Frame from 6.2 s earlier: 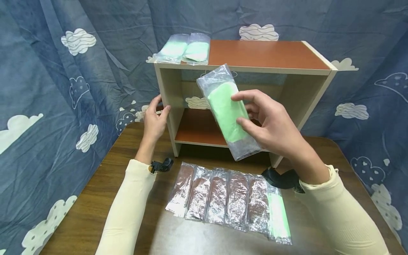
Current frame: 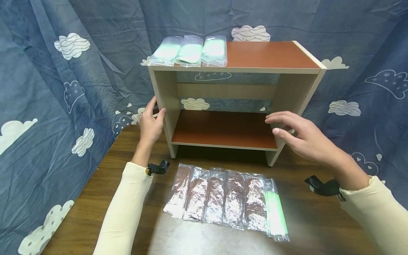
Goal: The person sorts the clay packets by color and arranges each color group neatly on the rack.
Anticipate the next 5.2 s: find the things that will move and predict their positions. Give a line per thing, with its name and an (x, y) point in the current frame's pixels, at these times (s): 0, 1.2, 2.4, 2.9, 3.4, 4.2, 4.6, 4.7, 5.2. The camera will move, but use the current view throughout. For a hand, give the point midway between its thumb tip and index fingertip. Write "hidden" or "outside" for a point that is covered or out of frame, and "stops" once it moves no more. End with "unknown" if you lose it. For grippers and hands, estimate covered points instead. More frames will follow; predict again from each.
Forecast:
green clay packet: (275, 210) (274, 208) (274, 183) (271, 181) (265, 182) (260, 173) (254, 165) (253, 163) (250, 146)
right hand: (274, 126) (280, 197) (282, 179) (279, 175) (273, 180) (271, 174) (266, 166) (265, 164) (261, 150)

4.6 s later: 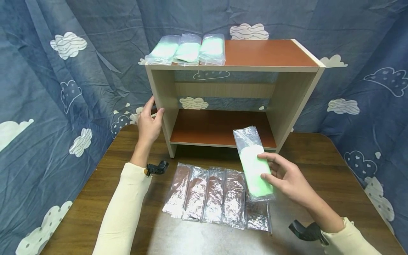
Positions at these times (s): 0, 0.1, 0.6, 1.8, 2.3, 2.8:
green clay packet: (253, 164) (252, 162) (248, 145) (257, 61) (246, 40) hidden
right hand: (265, 166) (264, 163) (260, 149) (267, 63) (257, 40) unknown

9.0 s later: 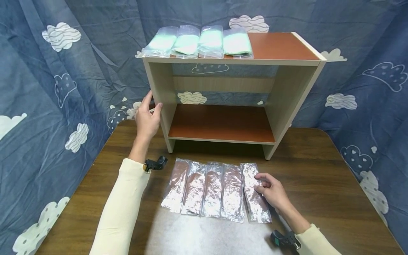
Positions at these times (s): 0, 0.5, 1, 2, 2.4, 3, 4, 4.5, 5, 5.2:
brown clay packet: (254, 193) (255, 193) (258, 181) (217, 133) (201, 126) (195, 127) (196, 127) (194, 127) (190, 124) (187, 122)
right hand: (260, 182) (259, 182) (263, 171) (225, 127) (210, 119) (206, 120) (205, 131) (202, 132) (197, 128) (194, 127)

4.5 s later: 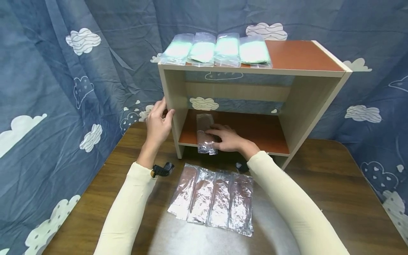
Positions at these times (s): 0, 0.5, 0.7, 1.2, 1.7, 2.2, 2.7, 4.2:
brown clay packet: (206, 133) (201, 130) (198, 128) (190, 128) stops
right hand: (213, 138) (208, 134) (205, 133) (199, 130) (199, 130) (205, 132) (230, 150) (252, 185)

